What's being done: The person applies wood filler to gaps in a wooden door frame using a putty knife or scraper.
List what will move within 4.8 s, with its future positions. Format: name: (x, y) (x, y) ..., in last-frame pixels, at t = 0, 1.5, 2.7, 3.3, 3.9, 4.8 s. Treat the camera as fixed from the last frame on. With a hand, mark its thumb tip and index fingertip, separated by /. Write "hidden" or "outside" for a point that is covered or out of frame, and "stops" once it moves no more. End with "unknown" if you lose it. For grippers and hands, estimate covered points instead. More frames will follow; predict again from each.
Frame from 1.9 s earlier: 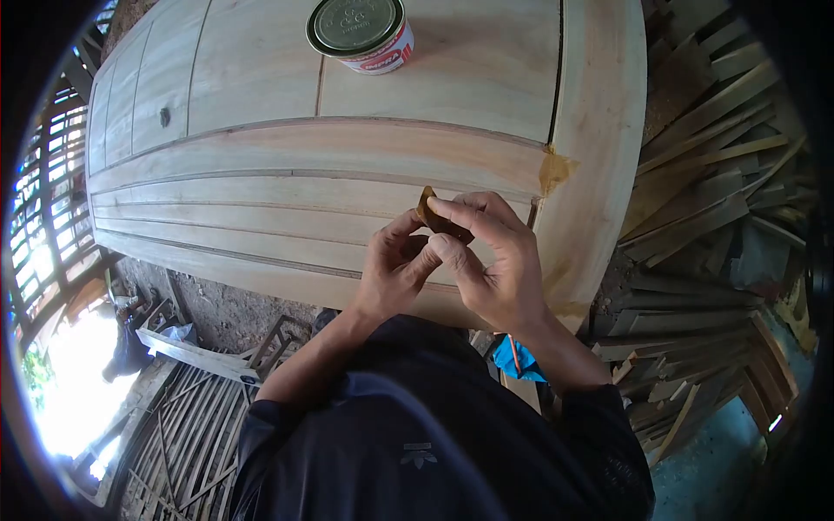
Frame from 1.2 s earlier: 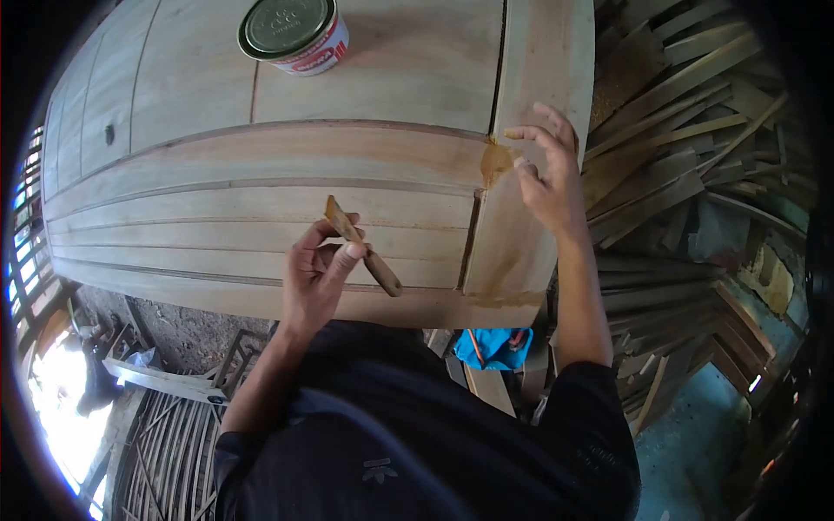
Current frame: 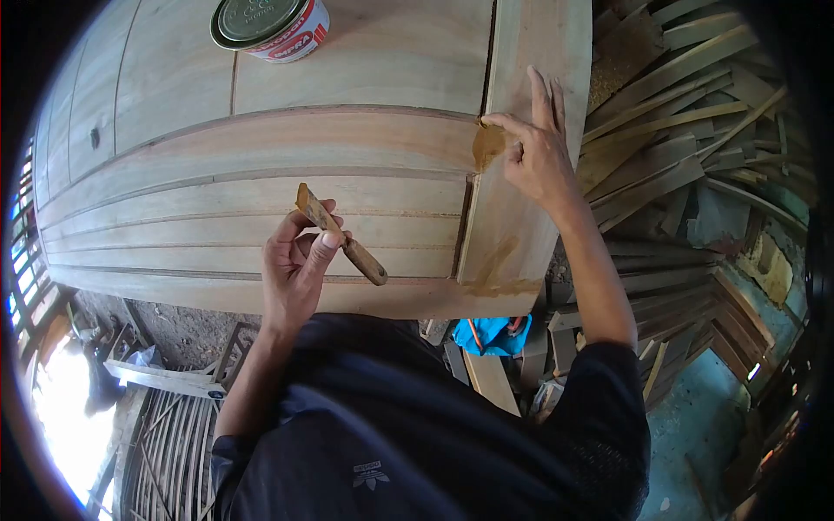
wooden-handled putty knife: (341, 236) (343, 237) (341, 241) (336, 240) (339, 243) (341, 286)
left hand: (332, 232)/(330, 206) (335, 235)/(331, 208) (330, 239)/(329, 213) (328, 239)/(326, 212) (329, 240)/(326, 212) (325, 282)/(330, 247)
right hand: (521, 144)/(489, 118) (518, 120)/(492, 117) (531, 136)/(497, 120) (511, 119)/(495, 117) (525, 138)/(492, 124) (501, 229)/(482, 203)

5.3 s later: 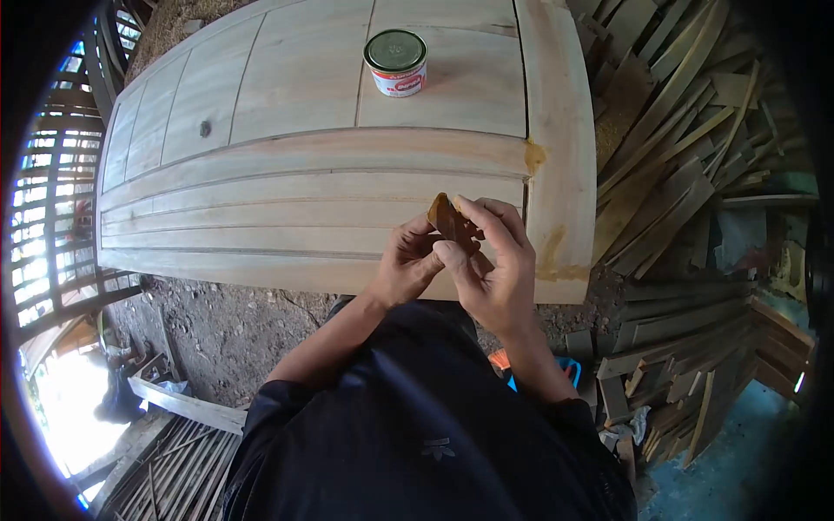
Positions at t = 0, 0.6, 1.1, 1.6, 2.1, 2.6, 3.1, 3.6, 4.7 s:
wooden-handled putty knife: (457, 232) (450, 233) (455, 235) (414, 248) (431, 260) (433, 263) (435, 268) (439, 269) (434, 264)
left hand: (454, 253)/(465, 223) (456, 255)/(459, 223) (455, 233)/(453, 213) (409, 238)/(407, 225) (421, 252)/(419, 242) (425, 257)/(418, 246) (427, 262)/(419, 249) (433, 264)/(425, 250) (426, 258)/(418, 246)
right hand: (442, 245)/(459, 201) (437, 248)/(445, 207) (472, 229)/(471, 195) (552, 191)/(544, 175) (552, 184)/(530, 176) (554, 187)/(530, 179) (552, 185)/(541, 172) (562, 179)/(529, 176) (560, 177)/(533, 178)

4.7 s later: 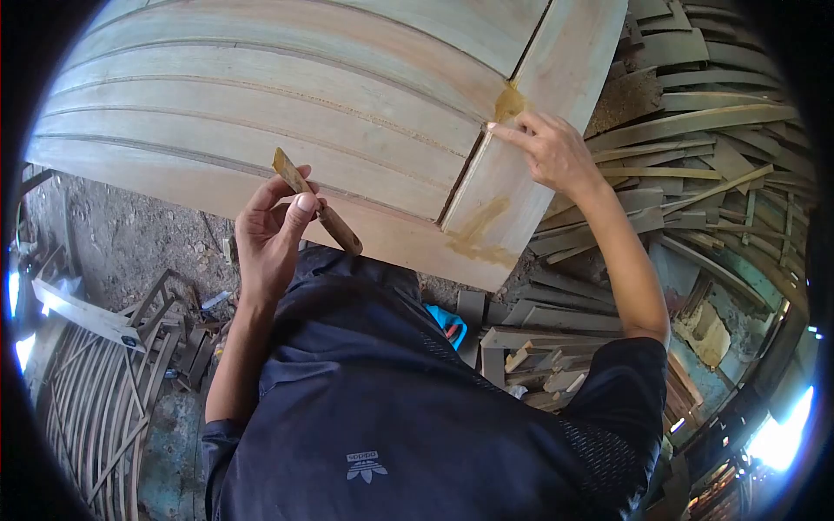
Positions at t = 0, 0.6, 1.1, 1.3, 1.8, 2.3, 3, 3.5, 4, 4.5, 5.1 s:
wooden-handled putty knife: (318, 203) (313, 204) (316, 205) (317, 205) (324, 203) (316, 202) (327, 201) (322, 203) (329, 202) (371, 215) (424, 183)
left hand: (307, 194)/(305, 169) (303, 196)/(302, 173) (306, 198)/(305, 174) (305, 196)/(304, 172) (313, 195)/(314, 172) (306, 194)/(304, 169) (318, 192)/(315, 170) (312, 194)/(311, 169) (321, 195)/(321, 173) (357, 207)/(367, 172) (421, 203)/(429, 166)
right hand: (535, 143)/(500, 128) (531, 138)/(502, 125) (535, 147)/(509, 124) (537, 155)/(509, 123) (535, 149)/(496, 124) (533, 133)/(496, 117) (526, 140)/(492, 131) (530, 142)/(498, 128) (540, 149)/(506, 123) (530, 174)/(516, 132) (410, 199)/(428, 142)

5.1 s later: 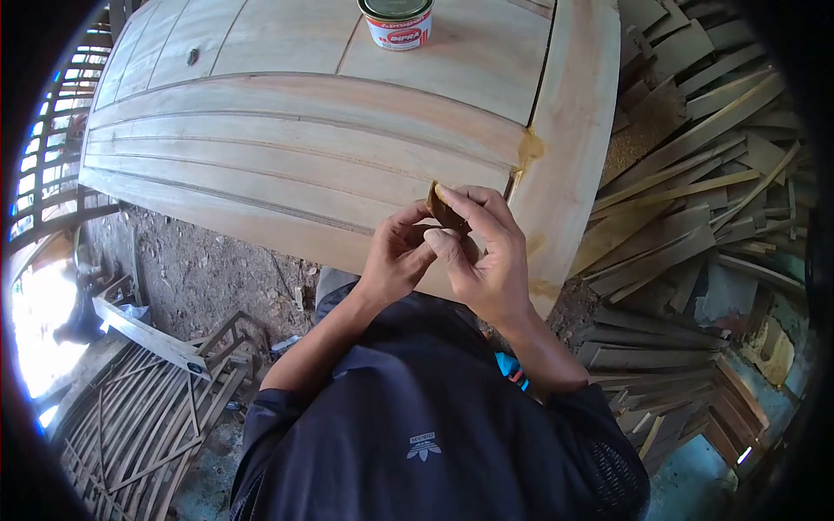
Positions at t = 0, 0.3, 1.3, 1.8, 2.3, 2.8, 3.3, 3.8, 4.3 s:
wooden-handled putty knife: (451, 221) (453, 229) (412, 236) (403, 240) (390, 242) (390, 244) (386, 241) stops
left hand: (449, 237)/(455, 209) (451, 224)/(448, 205) (411, 219)/(406, 209) (399, 226)/(395, 211) (382, 228)/(380, 213) (382, 231)/(381, 214) (377, 228)/(376, 212) stops
right hand: (436, 231)/(442, 190) (444, 216)/(445, 189) (536, 195)/(519, 170) (525, 199)/(527, 182) (550, 196)/(516, 172) (542, 184)/(516, 174) (548, 186)/(517, 173) (542, 183)/(521, 172) (542, 191)/(514, 175)

